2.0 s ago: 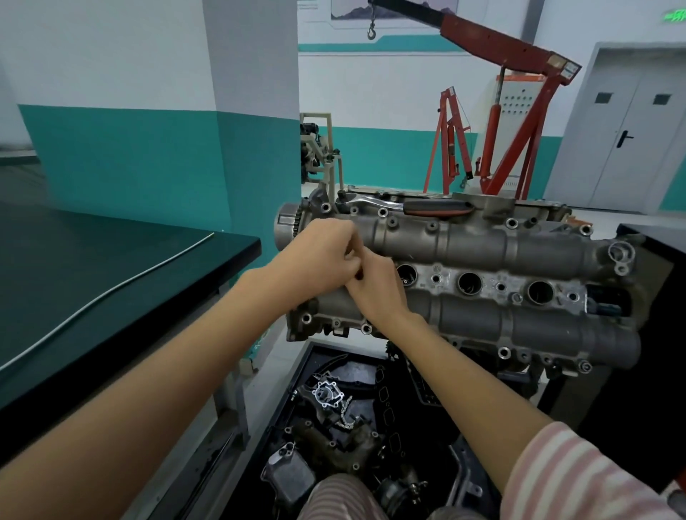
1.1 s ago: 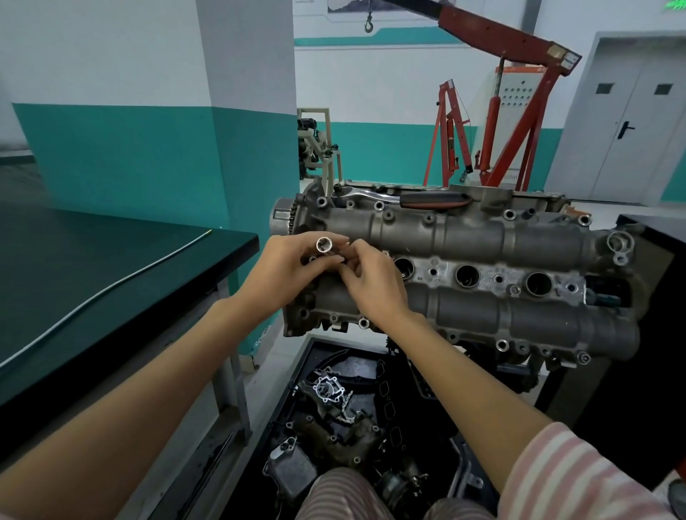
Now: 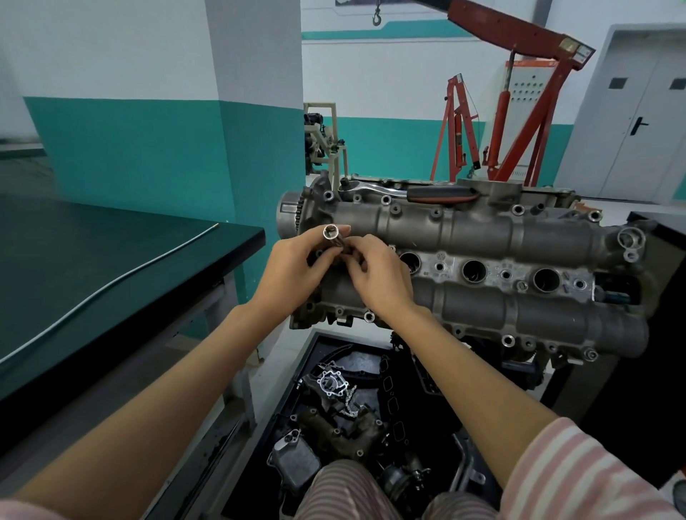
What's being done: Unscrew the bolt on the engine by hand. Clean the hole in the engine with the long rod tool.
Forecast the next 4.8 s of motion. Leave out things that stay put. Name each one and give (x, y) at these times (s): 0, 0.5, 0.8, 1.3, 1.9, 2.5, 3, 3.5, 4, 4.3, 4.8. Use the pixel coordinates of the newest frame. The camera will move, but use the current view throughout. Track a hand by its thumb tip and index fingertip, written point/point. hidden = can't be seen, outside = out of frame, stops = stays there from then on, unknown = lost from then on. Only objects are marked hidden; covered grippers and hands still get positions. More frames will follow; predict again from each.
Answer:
chrome socket extension bar: (334, 236) (333, 244) (333, 241) (331, 240) (398, 321) (468, 327) (441, 297) (445, 299) (451, 309) (456, 314) (457, 318)
long flexible metal rod with black handle: (86, 300) (86, 300) (86, 300) (86, 300) (86, 300) (86, 300) (122, 269) (122, 259) (121, 281) (178, 253) (153, 238)
left hand: (337, 249)/(347, 225) (346, 255)/(351, 224) (357, 239)/(326, 247) (343, 220)/(322, 242) (345, 297)/(361, 269) (207, 254)/(212, 252) (129, 279)/(112, 280) (110, 280)/(101, 268) (139, 205)/(139, 219) (215, 169)/(209, 196) (157, 237)/(132, 278)
right hand: (347, 253)/(341, 245) (345, 256)/(346, 253) (357, 258)/(353, 224) (342, 248)/(325, 258) (368, 238)/(352, 244) (397, 231)/(404, 265) (374, 234)/(387, 273) (376, 233)/(387, 273) (375, 234)/(387, 274) (376, 233)/(387, 273) (383, 230)/(391, 269)

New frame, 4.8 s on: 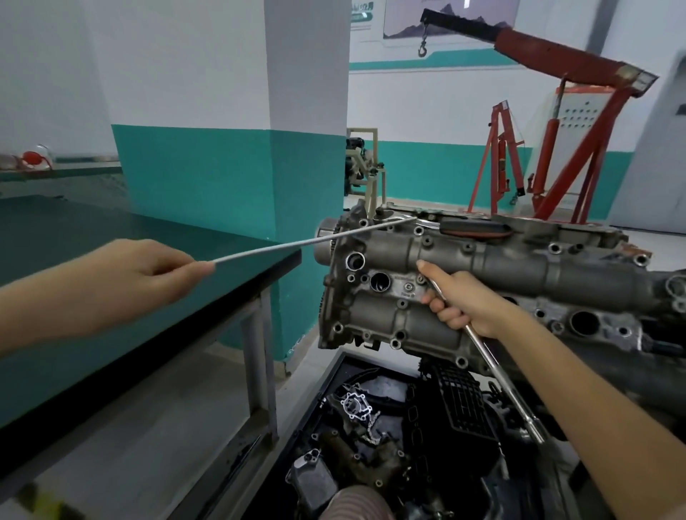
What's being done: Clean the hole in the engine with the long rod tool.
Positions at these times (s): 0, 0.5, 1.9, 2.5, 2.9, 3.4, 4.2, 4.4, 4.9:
long flexible metal rod with black handle: (212, 263) (209, 280) (192, 356) (218, 328) (246, 306) (218, 297) (184, 268) (168, 254) (199, 237)
left hand: (214, 259)/(188, 292) (220, 275)/(153, 316) (309, 310)/(282, 334) (332, 292)/(320, 308) (354, 284)/(349, 298) (343, 281)/(334, 295) (338, 271)/(313, 286) (315, 271)/(294, 285) (325, 259)/(304, 271)

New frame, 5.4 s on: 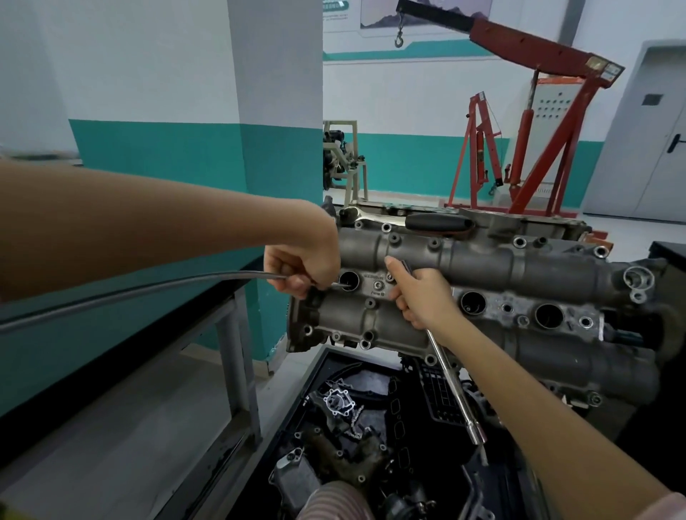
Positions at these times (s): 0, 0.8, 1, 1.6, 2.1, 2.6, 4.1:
chrome socket extension bar: (441, 354) (439, 356) (437, 353) (441, 356) (440, 353) (436, 345) (397, 321)
long flexible metal rod with black handle: (171, 284) (155, 268) (158, 287) (151, 331) (195, 375) (146, 354) (97, 311)
spark plug: hidden hidden hidden hidden (329, 276) (322, 270) (346, 273)
left hand: (315, 281)/(300, 292) (311, 273)/(291, 285) (310, 281)/(291, 296) (313, 296)/(302, 316) (315, 305)/(306, 303) (290, 290)/(264, 298) (261, 259)/(212, 281)
right hand: (387, 255)/(392, 295) (387, 256)/(392, 295) (387, 256)/(392, 296) (387, 256)/(392, 294) (388, 255)/(393, 294) (370, 283)/(386, 289) (350, 253)/(349, 257)

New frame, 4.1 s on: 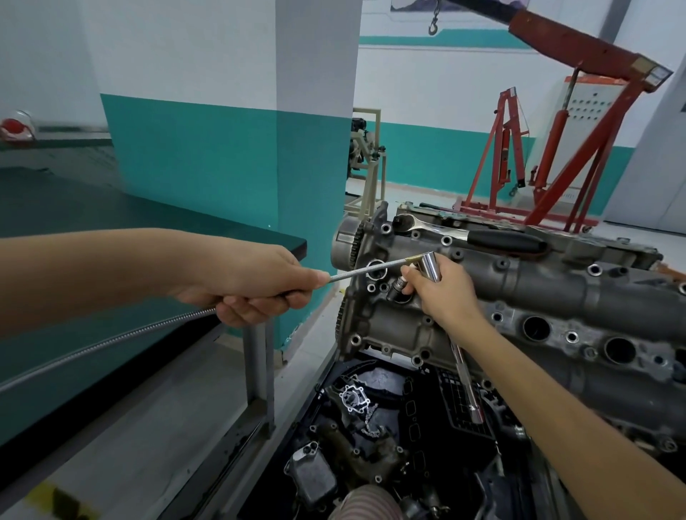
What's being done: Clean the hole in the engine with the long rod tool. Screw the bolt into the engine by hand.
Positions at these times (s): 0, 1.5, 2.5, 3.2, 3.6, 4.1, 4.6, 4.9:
chrome socket extension bar: (454, 341) (449, 342) (447, 321) (380, 259) (384, 259) (385, 259) (429, 316) (401, 332)
long flexible metal rod with black handle: (171, 321) (205, 241) (175, 280) stops
spark plug: (400, 285) (409, 280) (409, 242) (226, 238) (212, 271) stops
left hand: (333, 274)/(290, 297) (199, 246)/(195, 252) (412, 241)/(414, 228) (227, 246)/(227, 252) (208, 271)/(205, 273) (253, 237)/(245, 235) (455, 299)/(450, 309) (447, 310)/(434, 324)
right hand: (405, 265)/(406, 269) (408, 269)/(418, 279) (418, 237)/(422, 257) (351, 148)/(347, 189) (344, 157)/(345, 196) (346, 159)/(351, 196) (453, 228)/(448, 235) (441, 288)/(423, 287)

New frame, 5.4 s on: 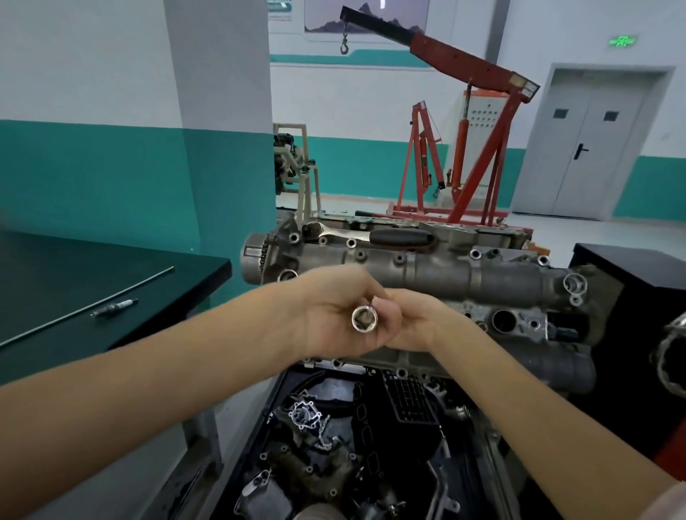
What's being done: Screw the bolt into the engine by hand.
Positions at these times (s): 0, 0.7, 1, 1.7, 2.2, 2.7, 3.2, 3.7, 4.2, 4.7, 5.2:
chrome socket extension bar: (366, 318) (373, 305) (371, 305) (373, 298) (372, 296) (366, 298) (370, 292) (371, 294) stops
left hand: (393, 304)/(403, 293) (377, 302)/(393, 321) (378, 312)/(397, 275) (392, 301)/(388, 291) (385, 304)/(365, 308) (387, 300)/(370, 301) (383, 301)/(370, 298) (383, 304)/(376, 294) (377, 304)/(385, 295) (380, 306)/(376, 302) (384, 307)/(377, 298)
right hand: (367, 293)/(354, 299) (374, 319)/(375, 293) (366, 310)/(368, 297) (372, 308)/(377, 305) (366, 312)/(366, 294) (371, 312)/(358, 286) (371, 308)/(365, 293) (373, 308)/(373, 300) (366, 310)/(378, 297) (371, 307)/(373, 295) (371, 306)/(377, 299)

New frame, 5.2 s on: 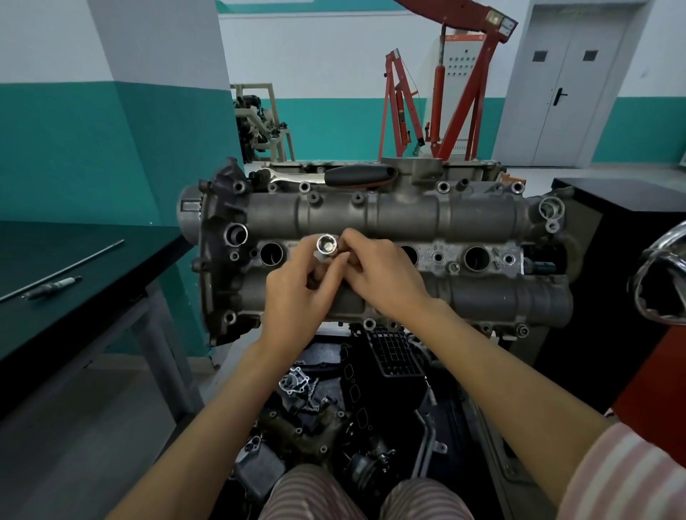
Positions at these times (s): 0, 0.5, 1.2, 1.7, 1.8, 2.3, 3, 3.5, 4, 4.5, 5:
left hand: (342, 252)/(335, 245) (340, 251)/(326, 259) (335, 254)/(328, 224) (338, 253)/(330, 238) (334, 251)/(333, 236) (336, 255)/(331, 236) (342, 250)/(324, 261) (341, 252)/(328, 257) (343, 254)/(331, 252) (344, 256)/(336, 240) (340, 258)/(336, 226)
right hand: (331, 256)/(338, 248) (332, 256)/(339, 248) (333, 253)/(335, 244) (335, 255)/(337, 245) (333, 253)/(331, 243) (332, 254)/(323, 238) (328, 261)/(324, 227) (328, 262)/(330, 237) (333, 259)/(335, 242) (335, 257)/(334, 245) (335, 257)/(329, 244)

